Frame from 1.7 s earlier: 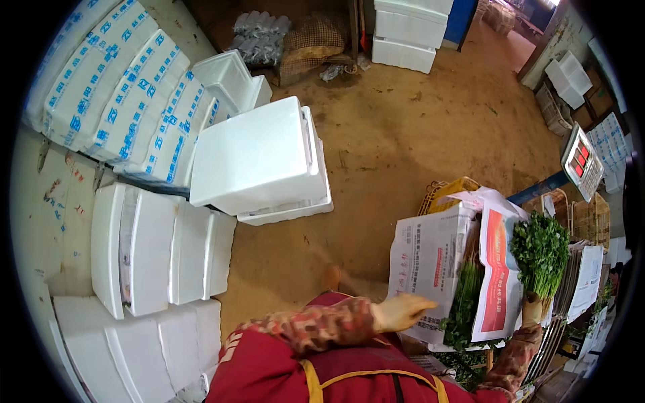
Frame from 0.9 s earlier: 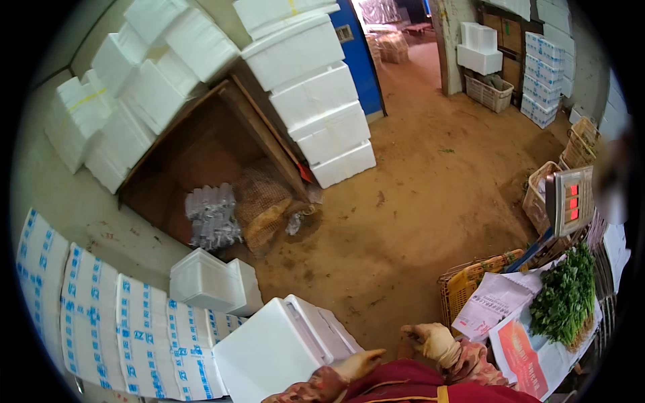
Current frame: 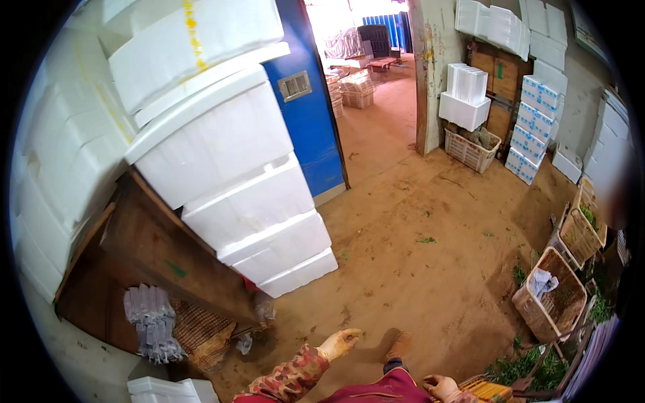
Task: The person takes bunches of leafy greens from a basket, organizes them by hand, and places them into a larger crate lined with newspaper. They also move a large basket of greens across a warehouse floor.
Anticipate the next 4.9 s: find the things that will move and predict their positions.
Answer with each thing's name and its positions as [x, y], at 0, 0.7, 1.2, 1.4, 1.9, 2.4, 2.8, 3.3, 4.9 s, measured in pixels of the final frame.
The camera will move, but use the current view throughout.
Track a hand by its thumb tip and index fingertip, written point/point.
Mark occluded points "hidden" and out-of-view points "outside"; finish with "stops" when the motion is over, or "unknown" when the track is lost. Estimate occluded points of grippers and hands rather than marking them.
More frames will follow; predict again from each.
blue sliding door: [305, 106] [305, 106] [280, 79] [283, 97] [269, 123] [269, 106] [308, 80] [344, 48] [403, 65]
left hand: [356, 342]/[358, 334] [340, 166]/[338, 165] [284, 99]/[280, 101] [278, 103]/[274, 105] [268, 116]/[263, 118] [284, 106]/[279, 109] [318, 82]/[313, 84] [357, 66]/[357, 68] [391, 63]/[389, 60]
right hand: [425, 382]/[426, 378] [431, 206]/[431, 206] [441, 157]/[442, 158] [430, 113]/[429, 113] [456, 67]/[458, 71] [455, 75]/[455, 76] [446, 68]/[445, 69] [439, 85]/[440, 86] [430, 124]/[433, 129]

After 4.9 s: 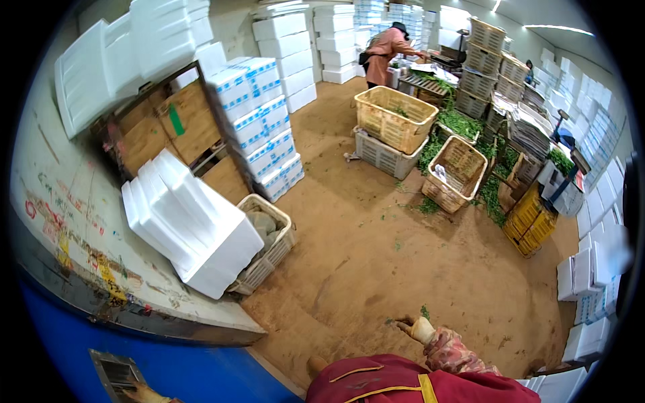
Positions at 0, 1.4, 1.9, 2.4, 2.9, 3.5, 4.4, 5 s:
blue sliding door: [141, 363] hidden hidden [453, 218] stops
dirty beige basket with crumpled paper: [455, 174] [455, 174] [455, 174] [455, 174] [455, 174] [455, 172] [476, 185] [470, 209]
left hand: [124, 380]/[116, 381] [521, 276]/[520, 276] [500, 240]/[495, 241] [457, 227]/[455, 229] [439, 231]/[438, 232] [459, 208]/[458, 208] [489, 232]/[486, 235] [473, 265]/[470, 264]
right hand: [396, 325]/[396, 318] [513, 324]/[512, 325] [534, 311]/[532, 311] [536, 255]/[534, 257] [512, 210]/[510, 211] [477, 176]/[476, 182] [493, 196]/[493, 198] [491, 221]/[492, 223]

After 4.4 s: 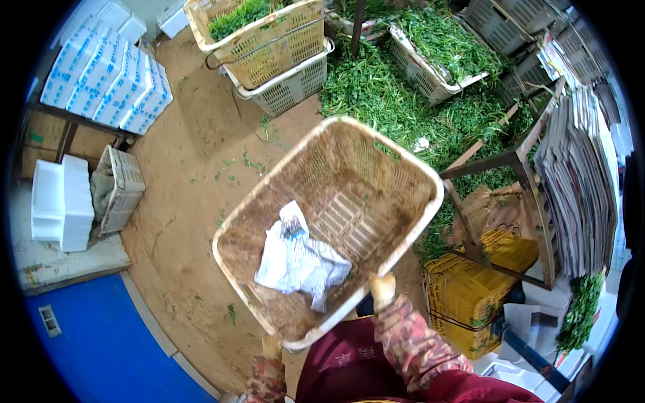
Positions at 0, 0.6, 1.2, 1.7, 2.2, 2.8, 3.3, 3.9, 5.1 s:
dirty beige basket with crumpled paper: [329, 230] [349, 233] [348, 238] [368, 244] [368, 244] [368, 244] [368, 244] hidden hidden
left hand: [283, 329]/[285, 324] [302, 313]/[300, 308] [302, 321]/[303, 312] [330, 327]/[328, 326] [376, 368]/[374, 358] outside/[490, 399] unknown
right hand: [367, 271]/[371, 270] [378, 276]/[384, 277] [380, 284]/[379, 282] [400, 364]/[400, 362] [406, 385]/[408, 378] [469, 395]/[469, 388] [485, 385]/[487, 381] [544, 342]/[543, 339] unknown

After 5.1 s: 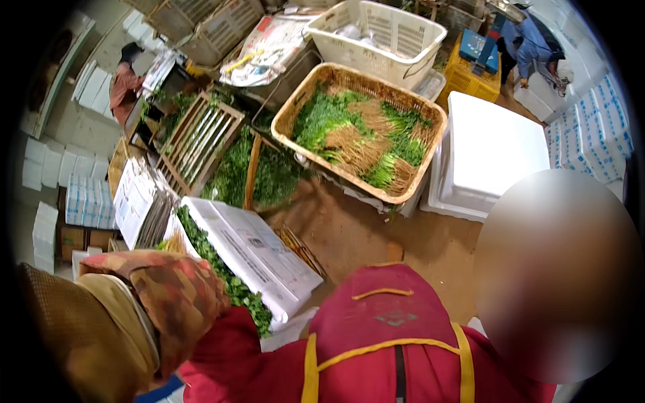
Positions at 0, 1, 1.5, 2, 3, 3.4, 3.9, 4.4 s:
left hand: outside/[98, 381] [103, 94]/[118, 49] [115, 79]/[124, 47] [160, 33]/[169, 10] [332, 153]/[338, 139] [341, 158]/[357, 150] [334, 157]/[346, 146] [334, 151]/[336, 150]

